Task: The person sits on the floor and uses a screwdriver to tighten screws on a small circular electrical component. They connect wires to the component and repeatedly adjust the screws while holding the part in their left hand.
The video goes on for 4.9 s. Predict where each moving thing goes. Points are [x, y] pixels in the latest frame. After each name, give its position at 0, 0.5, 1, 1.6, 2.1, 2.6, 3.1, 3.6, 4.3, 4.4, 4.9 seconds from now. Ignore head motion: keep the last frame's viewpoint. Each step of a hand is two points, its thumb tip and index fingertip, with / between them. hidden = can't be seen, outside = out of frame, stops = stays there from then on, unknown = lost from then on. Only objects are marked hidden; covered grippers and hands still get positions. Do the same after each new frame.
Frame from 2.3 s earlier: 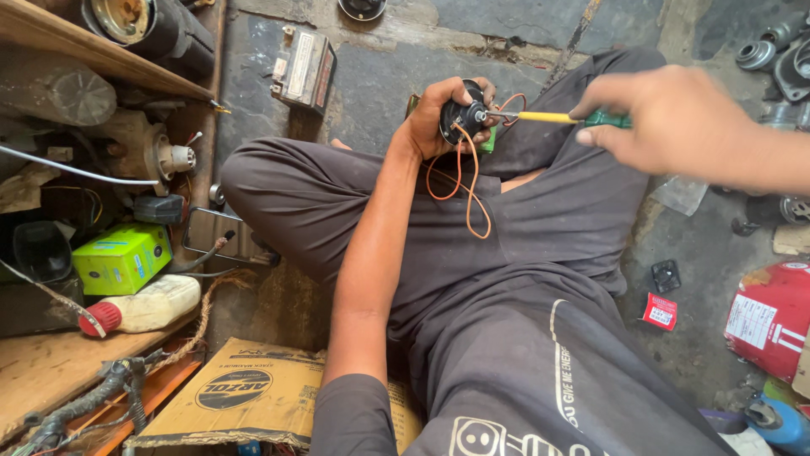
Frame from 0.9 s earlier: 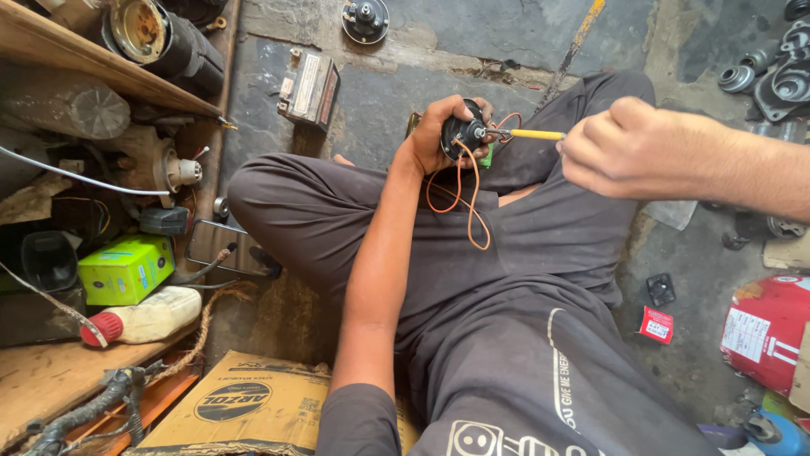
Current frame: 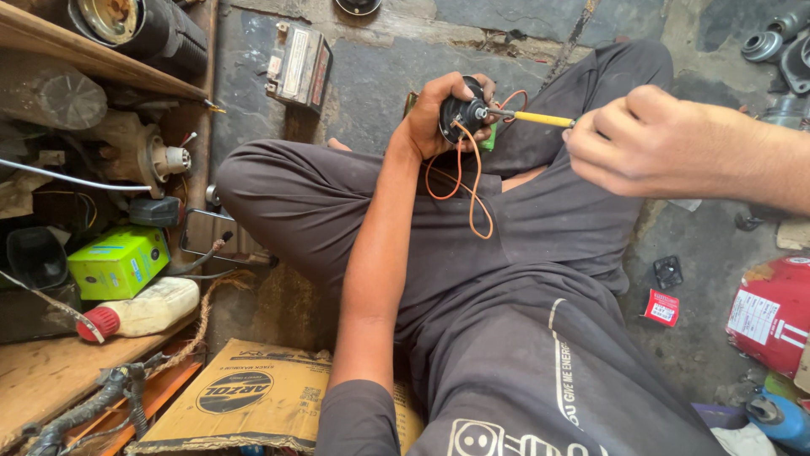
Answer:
right hand: [611, 140]/[605, 129] [596, 145]/[590, 132] [607, 158]/[580, 135] [614, 150]/[596, 123] [608, 150]/[582, 128] [607, 137]/[597, 117] [615, 151]/[591, 141] [606, 143]/[595, 118] [596, 139]/[588, 123] [597, 138]/[590, 120] [601, 151]/[596, 138]

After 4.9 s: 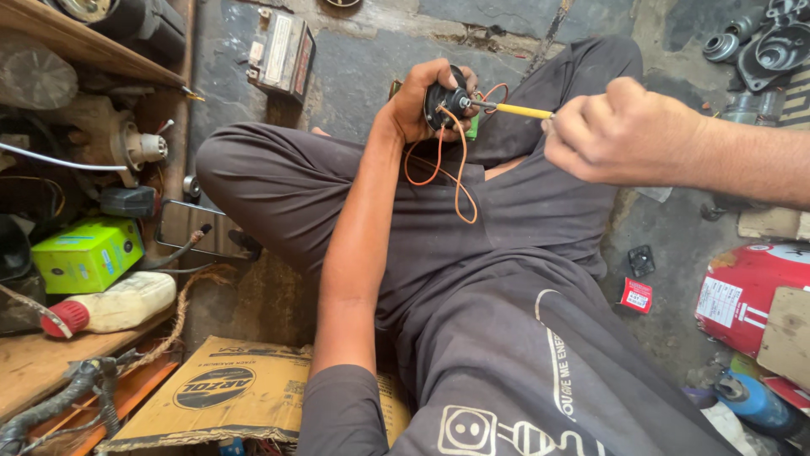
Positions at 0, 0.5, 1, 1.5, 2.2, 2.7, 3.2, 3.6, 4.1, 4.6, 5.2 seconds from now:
round black electric horn: [447, 100] [446, 101] [443, 98] [445, 99] [446, 98] [448, 100] [450, 102] [449, 102] [433, 104] [448, 104] [481, 172]
yellow screwdriver with green handle: [543, 114] [549, 118] [542, 114] [545, 113] [549, 118] [542, 115] [551, 112] [553, 109] [551, 60] [493, 137] [612, 178]
left hand: [451, 80]/[465, 91] [448, 82]/[467, 92] [447, 76]/[468, 89] [450, 77]/[471, 90] [450, 78]/[471, 89] [450, 80]/[471, 92] [457, 78]/[471, 95] [455, 78]/[474, 92] [412, 89]/[457, 65] [413, 93]/[450, 76] [493, 204]/[498, 171]
right hand: [579, 137]/[574, 124] [575, 123]/[568, 117] [582, 137]/[569, 125] [570, 127]/[562, 107] [574, 125]/[569, 120] [597, 138]/[584, 123] [604, 135]/[577, 129] [563, 105]/[564, 105] [564, 90]/[564, 58] [494, 138]/[488, 129] [588, 183]/[599, 156]

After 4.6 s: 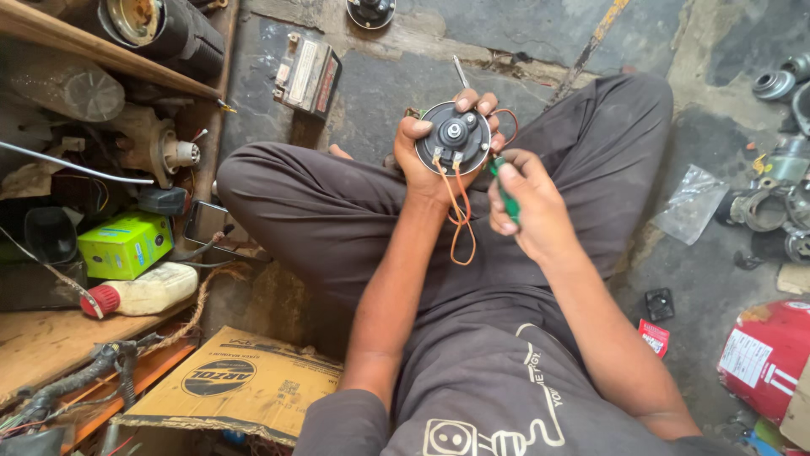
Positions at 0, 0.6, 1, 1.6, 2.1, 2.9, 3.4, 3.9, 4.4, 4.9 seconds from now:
round black electric horn: [453, 138] [479, 208] [518, 262] [532, 285] [433, 155] [436, 131] [446, 145] stops
yellow screwdriver with green handle: [499, 171] [616, 226] [588, 227] [559, 245] [628, 210] [577, 89] [565, 155] [538, 147] stops
left hand: [419, 126]/[458, 111] [487, 242]/[498, 207] [514, 285]/[522, 237] [525, 308]/[534, 261] [420, 130]/[450, 124] [428, 95]/[453, 106] [440, 109]/[460, 123] [442, 103]/[462, 119] [445, 109]/[465, 122] [446, 108]/[461, 126]
right hand: [502, 170]/[499, 160] [592, 227]/[604, 202] [598, 245]/[602, 219] [564, 265]/[567, 238] [650, 241]/[641, 208] [588, 94]/[586, 71] [604, 185]/[581, 150] [572, 173]/[553, 148] [586, 171]/[554, 147] [583, 177]/[563, 153]

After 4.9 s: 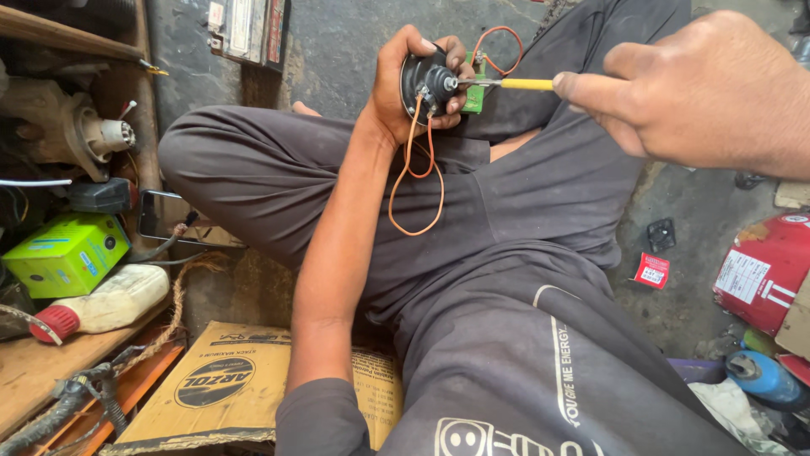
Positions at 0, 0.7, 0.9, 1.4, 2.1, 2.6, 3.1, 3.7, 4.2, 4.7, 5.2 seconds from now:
yellow screwdriver with green handle: [545, 85] [578, 93] [546, 92] [576, 97] [579, 105] [565, 99] [561, 97] [570, 101] [571, 101] [590, 109] [577, 107]
right hand: [601, 112]/[575, 85] [602, 111]/[596, 83] [631, 111]/[577, 86] [598, 110]/[584, 74] [591, 106]/[586, 69] [580, 100]/[571, 71] [570, 84]/[575, 68] [592, 122]/[572, 83] [614, 116]/[575, 91] [586, 120]/[580, 78] [568, 94]/[570, 87]

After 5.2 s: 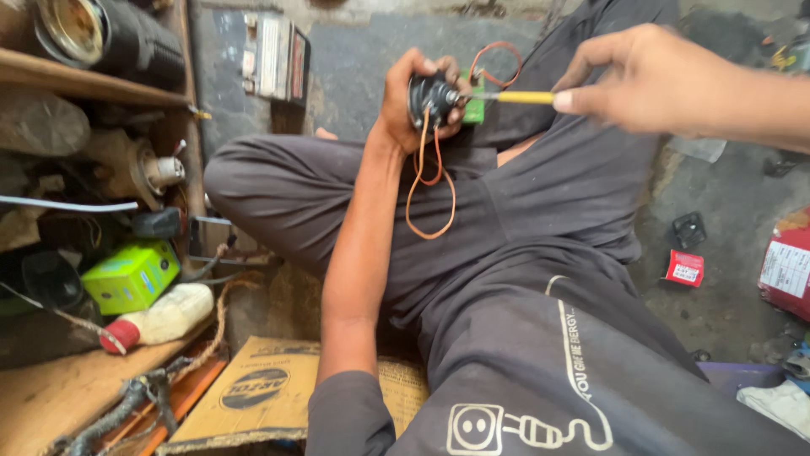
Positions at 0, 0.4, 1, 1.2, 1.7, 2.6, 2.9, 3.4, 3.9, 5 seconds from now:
round black electric horn: [433, 100] [419, 108] [424, 113] [424, 118] [440, 133] [303, 138] [307, 138] [310, 137] [308, 138] [299, 132]
yellow screwdriver with green handle: [547, 98] [572, 173] [495, 186] stops
red-orange wire: [499, 46] [499, 46] [499, 46] [490, 45] [484, 58] [482, 28] [484, 38] [499, 46] [497, 47] [437, 93]
left hand: [429, 61]/[449, 76] [399, 83]/[433, 73] [400, 94]/[427, 83] [405, 103]/[428, 87] [426, 106]/[436, 99] [263, 132]/[286, 110] [270, 130]/[291, 110] [271, 129]/[294, 110] [271, 129]/[291, 110] [262, 142]/[269, 92]
right hand: [562, 96]/[564, 90] [582, 192]/[570, 177] [517, 179]/[513, 161] [450, 162]/[438, 173] [469, 148]/[472, 144] [451, 83]/[453, 74] [419, 84]/[426, 77] [424, 68]/[428, 63] [419, 60]/[428, 56] [431, 55]/[435, 52]

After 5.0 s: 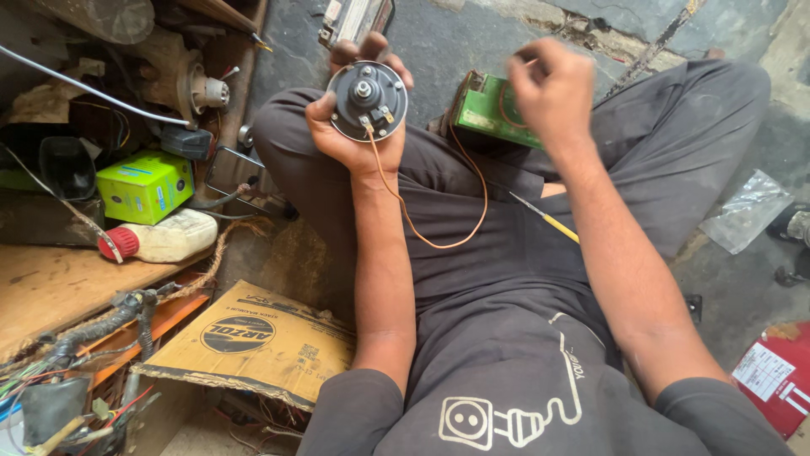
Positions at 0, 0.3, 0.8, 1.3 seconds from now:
round black electric horn: [367, 100] [393, 99] [499, 88] [473, 114]
light orange wire: [447, 247] [447, 247] [466, 233] [589, 205]
red-orange wire: [506, 104] [650, 7] [698, 24] [698, 24]
left hand: [328, 98]/[351, 50] [355, 83]/[390, 41] [500, 109]/[511, 46] [471, 110]/[480, 68]
right hand: [514, 64]/[519, 62] outside [525, 180]/[498, 156] [736, 124]/[708, 131]

